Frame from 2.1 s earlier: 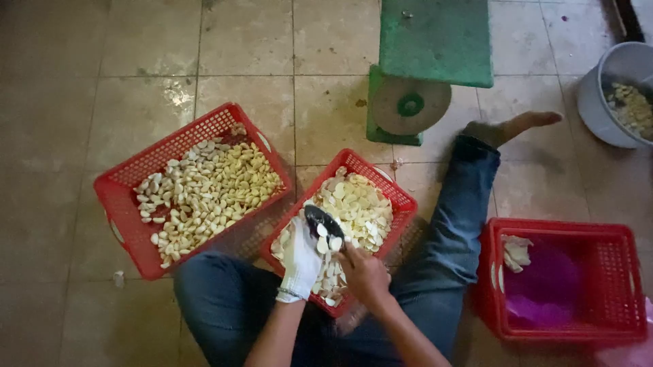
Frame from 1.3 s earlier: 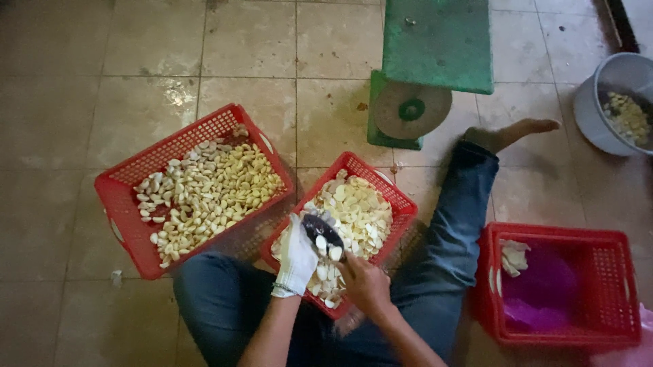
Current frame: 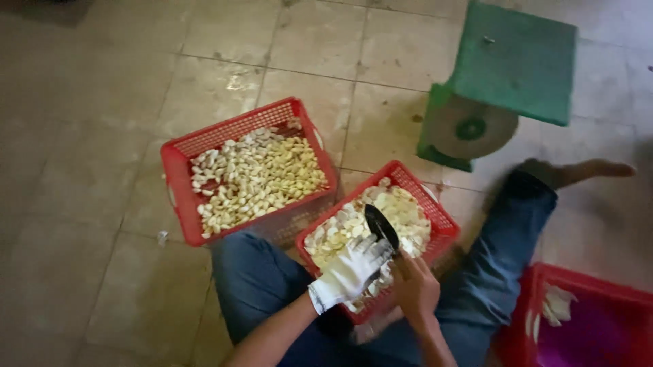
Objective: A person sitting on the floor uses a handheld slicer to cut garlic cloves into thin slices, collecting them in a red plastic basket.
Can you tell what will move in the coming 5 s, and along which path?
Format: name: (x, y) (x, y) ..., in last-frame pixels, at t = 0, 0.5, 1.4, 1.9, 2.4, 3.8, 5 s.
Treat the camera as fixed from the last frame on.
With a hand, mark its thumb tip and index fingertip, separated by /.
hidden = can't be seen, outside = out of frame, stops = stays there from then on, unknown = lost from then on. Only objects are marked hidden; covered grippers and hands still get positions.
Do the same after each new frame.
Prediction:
black handheld slicer: (384, 230) (396, 238) (390, 240) (385, 247) (363, 257) (370, 237) (380, 224)
left hand: (379, 274)/(390, 250) (291, 217)/(290, 202) (228, 177)/(225, 165) (308, 212)/(319, 209) (335, 229)/(355, 229) (339, 231)/(357, 229) (385, 258)/(386, 235)
right hand: (393, 267)/(401, 249) (399, 274)/(411, 259) (395, 273)/(406, 262) (390, 283)/(398, 269) (372, 289)/(384, 273) (381, 267)/(388, 256) (391, 262)/(400, 244)

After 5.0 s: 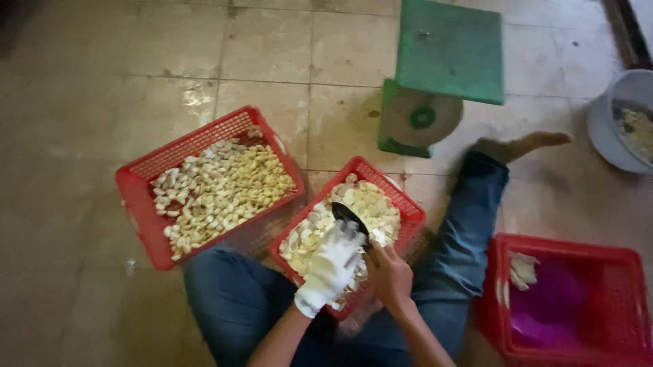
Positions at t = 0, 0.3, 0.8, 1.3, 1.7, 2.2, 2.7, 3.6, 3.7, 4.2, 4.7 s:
black handheld slicer: (353, 223) (366, 223) (363, 226) (360, 231) (363, 234) (356, 237) (366, 238) (384, 235) (392, 234) (383, 241) (459, 267)
left hand: (359, 255)/(358, 233) (344, 261)/(343, 248) (182, 218)/(178, 208) (167, 207)/(164, 202) (182, 186)/(182, 176) (221, 198)/(223, 193) (194, 190)/(197, 185) (333, 241)/(340, 232) (346, 253)/(354, 239) (370, 270)/(380, 260) (368, 272)/(376, 262)
right hand: (367, 259)/(374, 240) (377, 255)/(384, 237) (371, 257)/(381, 242) (369, 264)/(378, 249) (371, 266)/(378, 250) (365, 269)/(373, 254) (374, 272)/(381, 257) (374, 272)/(381, 257) (380, 271)/(383, 255) (379, 279)/(384, 260) (440, 298)/(445, 288)

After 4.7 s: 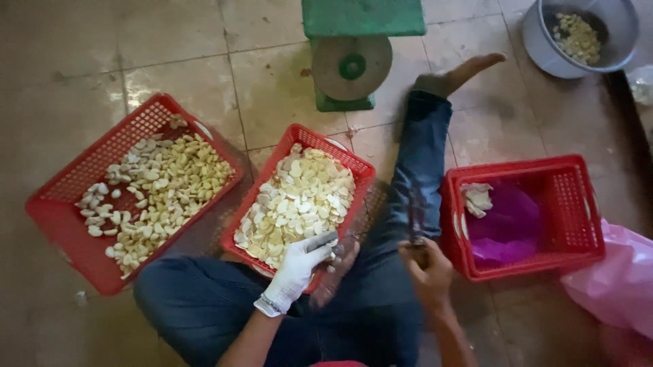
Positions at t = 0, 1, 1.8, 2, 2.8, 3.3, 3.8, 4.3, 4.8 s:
black handheld slicer: (416, 219) (339, 242) (288, 243) (294, 221) (291, 220) (287, 229) (296, 215) (296, 207) (317, 199)
left hand: (328, 249)/(335, 235) (307, 250)/(297, 222) (254, 227)/(273, 215) (265, 229)/(275, 223) (251, 226)/(270, 222) (256, 227)/(270, 219) (282, 222)/(291, 219) (299, 229)/(299, 237) (167, 212)/(174, 208)
right hand: (404, 254)/(407, 243) (353, 273)/(351, 259) (307, 268)/(310, 252) (311, 244)/(316, 232) (307, 244)/(311, 232) (308, 250)/(312, 234) (316, 243)/(320, 225) (318, 232)/(318, 214) (333, 227)/(338, 209)

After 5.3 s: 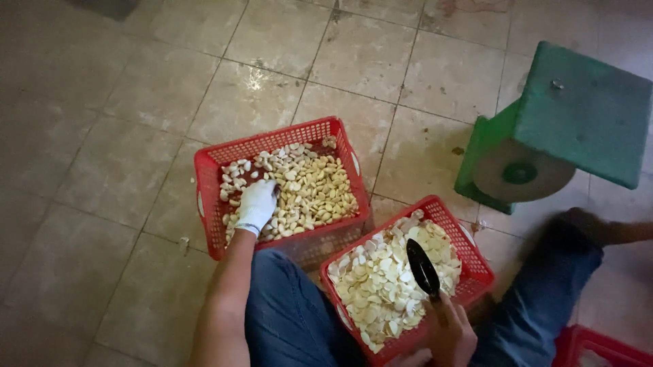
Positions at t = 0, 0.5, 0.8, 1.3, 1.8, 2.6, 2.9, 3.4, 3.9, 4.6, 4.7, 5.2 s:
black handheld slicer: (424, 272) (412, 279) (391, 283) (389, 287) (399, 278) (403, 273) (398, 277) (402, 271) (418, 269) (442, 274) (454, 279) (455, 289)
left hand: (274, 192)/(272, 187) (362, 254)/(371, 243) (360, 255)/(380, 256) (360, 257)/(377, 252) (366, 266)/(381, 262) (365, 256)/(386, 253) (366, 254)/(389, 254) (366, 255)/(381, 258) (402, 286)/(396, 261) (373, 284)/(368, 257) (329, 268)/(310, 255) (343, 291)/(351, 291)
right hand: (428, 306)/(442, 294) (414, 319)/(423, 306) (397, 322)/(407, 306) (396, 324)/(403, 307) (408, 314)/(409, 308) (407, 309)/(412, 303) (409, 312)/(414, 317) (413, 305)/(420, 291) (422, 302)/(433, 288) (437, 307)/(449, 301) (442, 316)/(456, 309) (435, 322)/(447, 313)

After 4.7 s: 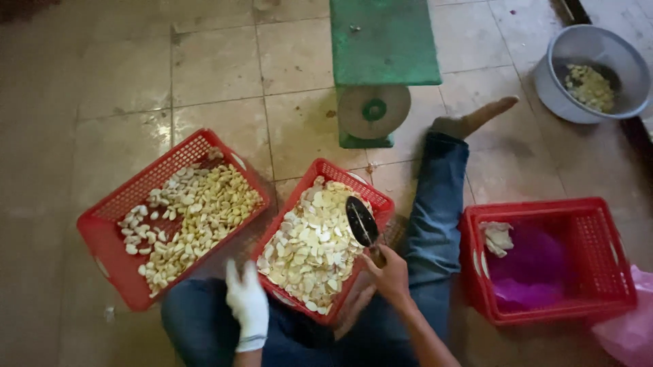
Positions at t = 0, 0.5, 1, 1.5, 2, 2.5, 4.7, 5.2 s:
black handheld slicer: (363, 225) (367, 233) (445, 254) (427, 256) (428, 264) (432, 263) hidden hidden
red basket of garlic slices: (319, 240) (325, 239) (325, 221) (383, 49) (389, 70) (391, 77) (346, 231) (346, 231)
red basket of whole garlic cloves: (175, 219) (175, 219) (175, 219) (175, 219) (175, 219) (175, 219) (188, 209) (204, 181)
left hand: (248, 264)/(232, 262) (281, 280)/(290, 277) (275, 291)/(281, 280) (346, 98)/(349, 87) (373, 75)/(373, 78) (367, 84)/(350, 107) (146, 266)/(120, 277) (163, 257)/(163, 264)
right hand: (364, 259)/(375, 249) (362, 268)/(369, 256) (417, 275)/(418, 269) (411, 281)/(414, 273) (409, 283)/(412, 275) (415, 281)/(417, 274) unknown

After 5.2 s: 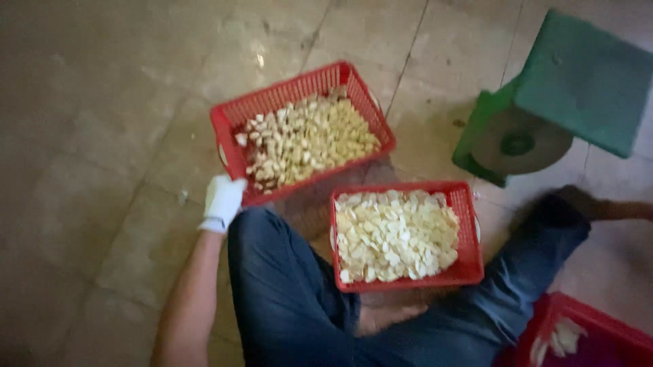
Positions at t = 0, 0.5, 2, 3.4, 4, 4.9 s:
black handheld slicer: hidden hidden (426, 288) (388, 274) (386, 259) (393, 270)
red basket of whole garlic cloves: (302, 134) (310, 145) (324, 159) stops
left hand: (242, 184)/(239, 190) (261, 202)/(251, 205) (329, 213)/(332, 203) (365, 241)/(386, 243) (374, 233)/(382, 237) (376, 234)/(395, 242)

